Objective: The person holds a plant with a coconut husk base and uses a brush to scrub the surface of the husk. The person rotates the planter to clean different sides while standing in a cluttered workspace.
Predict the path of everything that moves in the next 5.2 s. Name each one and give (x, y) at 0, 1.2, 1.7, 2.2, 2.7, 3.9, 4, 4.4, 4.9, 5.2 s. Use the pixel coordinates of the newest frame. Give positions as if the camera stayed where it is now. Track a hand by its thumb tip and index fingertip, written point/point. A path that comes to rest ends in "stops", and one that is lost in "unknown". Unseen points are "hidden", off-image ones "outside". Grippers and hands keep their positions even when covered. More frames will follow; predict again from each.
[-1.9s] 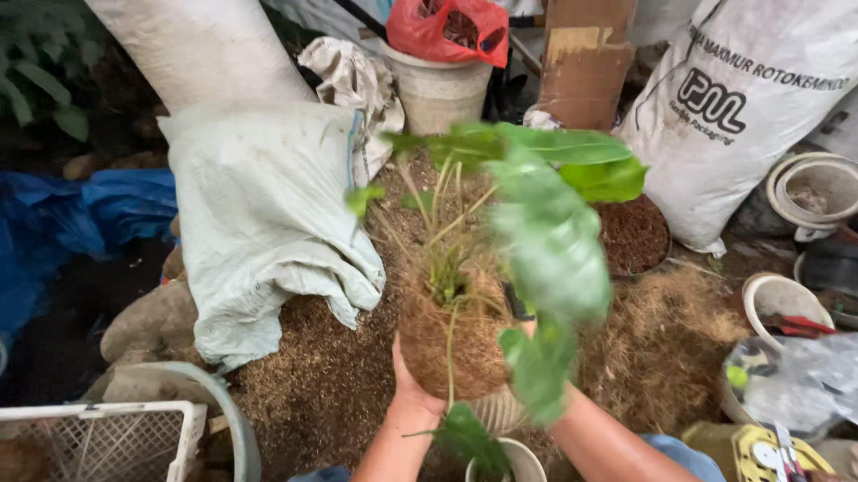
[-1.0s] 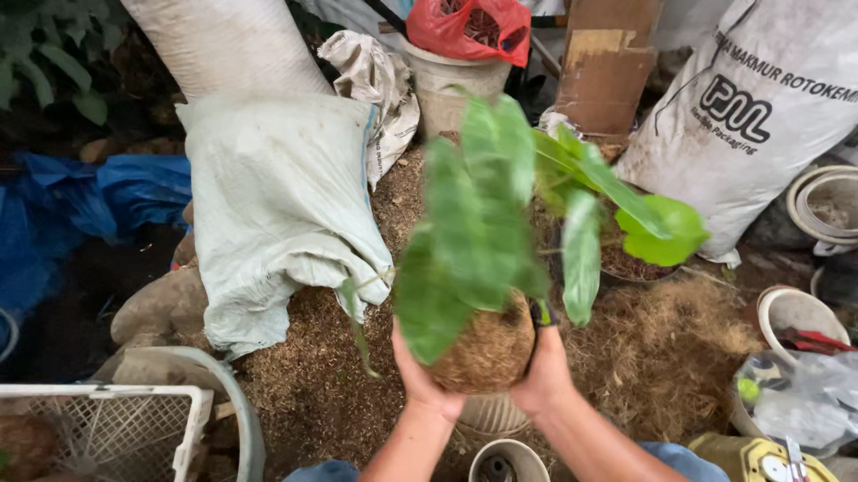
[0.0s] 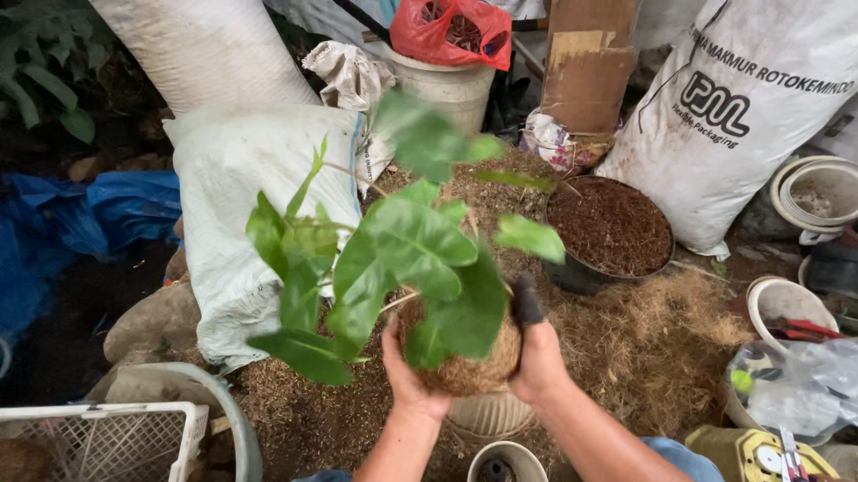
leafy plant with coconut husk ball: (463, 341) (464, 338) (476, 332) (473, 331) (440, 341) (425, 403) (419, 398) (381, 339) (423, 378) (382, 337)
small black scrubbing pad: (526, 300) (530, 306) (546, 309) (528, 300) (564, 302) (605, 183) (578, 213) (426, 457) (452, 251) (420, 463)
left hand: (390, 320)/(427, 301) (375, 320)/(421, 291) (418, 324)/(410, 285) (449, 312)/(425, 293) (380, 301)/(423, 292) (370, 350)/(411, 337) (358, 345)/(409, 333) (316, 315)/(369, 298) (353, 328)/(404, 314) (311, 324)/(352, 299)
right hand: (524, 296)/(493, 288) (528, 297)/(491, 287) (541, 294)/(499, 285) (529, 295)/(517, 282) (554, 300)/(536, 286) (590, 194)/(580, 187) (575, 228)/(565, 216) (449, 478)/(440, 453) (446, 270)/(440, 272) (431, 464)/(428, 464)

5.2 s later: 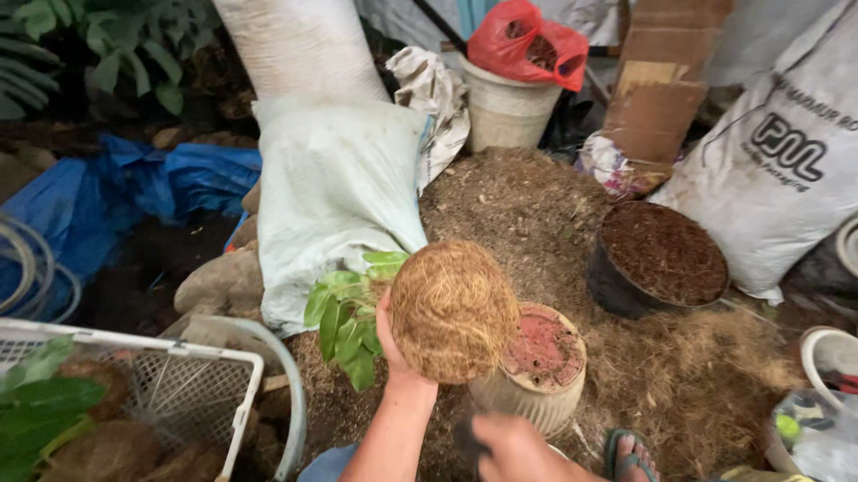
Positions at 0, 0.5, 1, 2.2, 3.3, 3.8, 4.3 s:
leafy plant with coconut husk ball: (452, 312) (479, 349) (470, 331) (463, 322) (477, 325) (446, 314) (475, 346)
small black scrubbing pad: (469, 439) (488, 246) (535, 259) (473, 457) (530, 219) (490, 442) (491, 256)
left hand: (389, 290)/(426, 273) (413, 297)/(462, 289) (406, 298)/(453, 285) (398, 296)/(438, 277) (408, 300)/(448, 281) (380, 295)/(422, 277) (415, 300)/(453, 292)
right hand: (480, 441)/(476, 441) (486, 266)/(474, 265) (549, 300)/(527, 286) (500, 467)/(490, 468) (519, 234)/(513, 229) (491, 438)/(502, 446) (490, 263)/(479, 273)

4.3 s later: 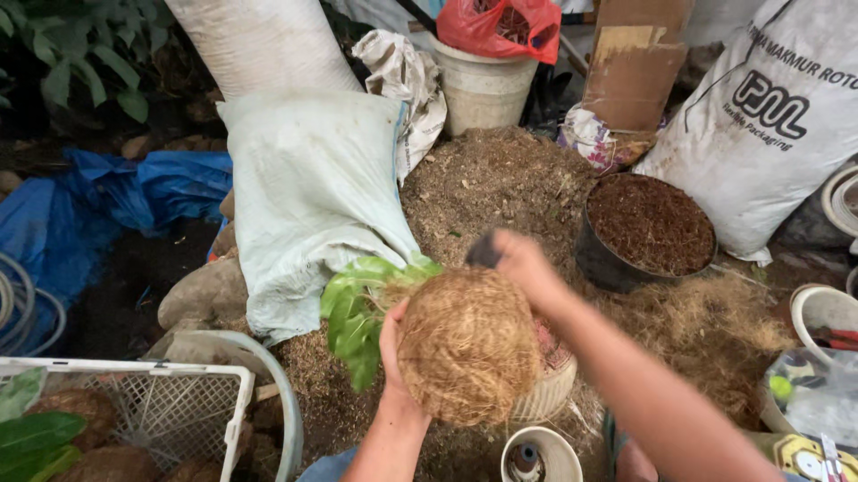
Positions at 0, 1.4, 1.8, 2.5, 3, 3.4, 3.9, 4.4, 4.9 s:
leafy plant with coconut husk ball: (468, 344) (461, 341) (459, 338) (468, 333) (467, 352) (447, 331) (497, 332) (489, 346) (472, 330)
small black scrubbing pad: (483, 252) (517, 335) (523, 318) (537, 279) (524, 360) (516, 411) (516, 253) (517, 271) (524, 344)
left hand: (406, 301)/(443, 290) (400, 299)/(440, 289) (389, 300)/(427, 285) (396, 301)/(439, 284) (392, 308)/(436, 293) (371, 304)/(418, 284) (416, 313)/(456, 303) (434, 292)/(469, 288) (418, 284)/(454, 284)
right hand: (481, 259)/(471, 269) (531, 360)/(510, 339) (466, 391)/(449, 377) (526, 293)/(511, 272) (461, 300)/(458, 306) (492, 349)/(487, 343) (513, 258)/(499, 268) (513, 283)/(503, 285) (556, 364)/(538, 335)

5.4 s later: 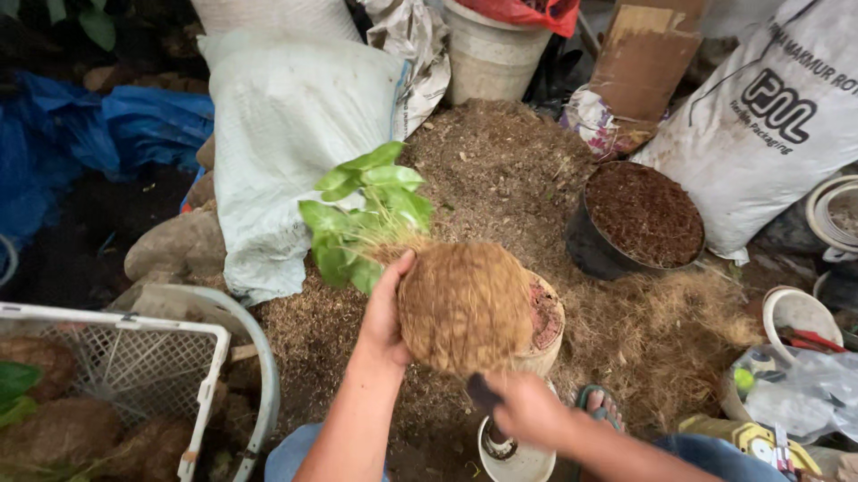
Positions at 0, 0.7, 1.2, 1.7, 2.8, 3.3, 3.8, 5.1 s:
leafy plant with coconut husk ball: (465, 307) (471, 317) (486, 330) (480, 319) (470, 325) (499, 332) (457, 301) (458, 329)
small black scrubbing pad: (483, 392) (475, 396) (518, 228) (536, 357) hidden (537, 248) (490, 404) hidden
left hand: (409, 257)/(442, 258) (422, 258)/(454, 266) (439, 266)/(468, 275) (427, 265)/(451, 269) (395, 275)/(467, 270) (436, 274)/(489, 274) (400, 248)/(442, 237) (409, 265)/(442, 259)
right hand: (497, 401)/(480, 378) (490, 403)/(476, 384) (512, 234)/(505, 236) (543, 380)/(531, 347) (495, 263)/(476, 258) (534, 246)/(520, 253) (506, 422)/(501, 402) (479, 300)/(469, 310)

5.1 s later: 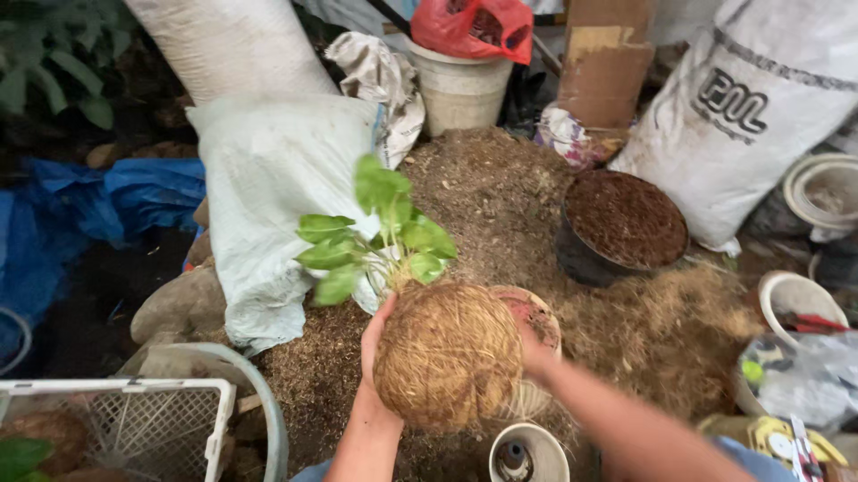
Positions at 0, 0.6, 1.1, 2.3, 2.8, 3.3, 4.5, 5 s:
leafy plant with coconut husk ball: (446, 355) (463, 365) (441, 343) (476, 364) (451, 349) (468, 373) (418, 317) (424, 315)
small black scrubbing pad: hidden (487, 257) (509, 447) (501, 253) (510, 444) hidden (497, 407) (506, 359)
left hand: (394, 297)/(426, 288) (414, 299)/(449, 294) (388, 287)/(427, 283) (417, 300)/(450, 298) (391, 291)/(435, 293) (412, 305)/(439, 303) (343, 301)/(383, 270) (349, 312)/(394, 278)
right hand: (470, 325)/(462, 335) (480, 266)/(474, 261) (520, 467)/(496, 445) (500, 262)/(491, 262) (522, 446)/(511, 431) (471, 437)/(457, 382) (506, 427)/(499, 412) (525, 367)/(500, 344)

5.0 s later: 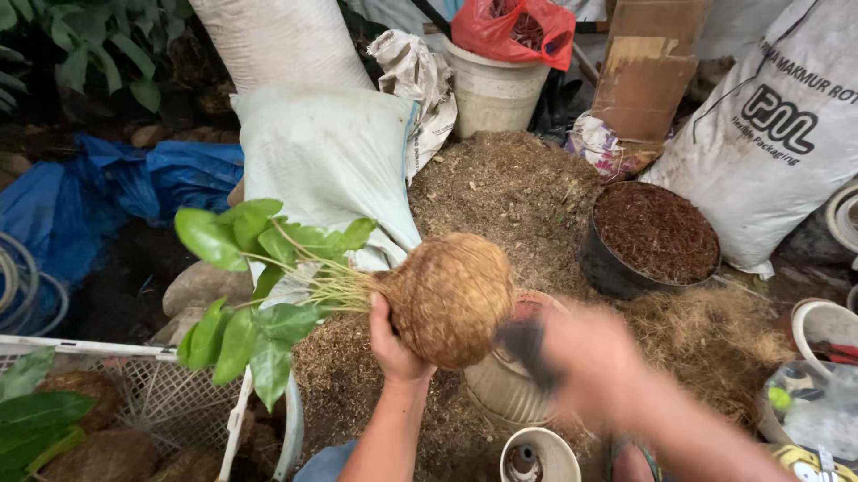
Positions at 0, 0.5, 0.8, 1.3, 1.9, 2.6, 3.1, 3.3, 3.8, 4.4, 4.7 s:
leafy plant with coconut husk ball: (446, 300) (491, 332) (497, 333) (484, 324) (496, 342) (491, 346) (485, 335) (490, 341) (496, 343) (492, 325) (487, 321)
small black scrubbing pad: (527, 348) (511, 255) (535, 247) (526, 244) (517, 241) (531, 252) (549, 313) (521, 271) (552, 256) (538, 356) hidden
left hand: (373, 292)/(418, 262) (405, 311)/(455, 275) (430, 290)/(484, 292) (429, 285)/(471, 275) (443, 287)/(478, 292) (440, 290)/(474, 294) (433, 287)/(465, 287) (440, 286)/(474, 288) (445, 292)/(478, 292) (433, 284)/(464, 280) (424, 284)/(466, 273)
right hand: (545, 358)/(522, 333) (516, 256)/(504, 256) (536, 242)/(522, 245) (507, 320)/(498, 301) (525, 260)/(512, 256) (532, 260)/(520, 254) (557, 331)/(544, 308) (518, 277)/(507, 271) (554, 278)/(541, 261) (555, 371)/(543, 347) (481, 343)/(491, 316)

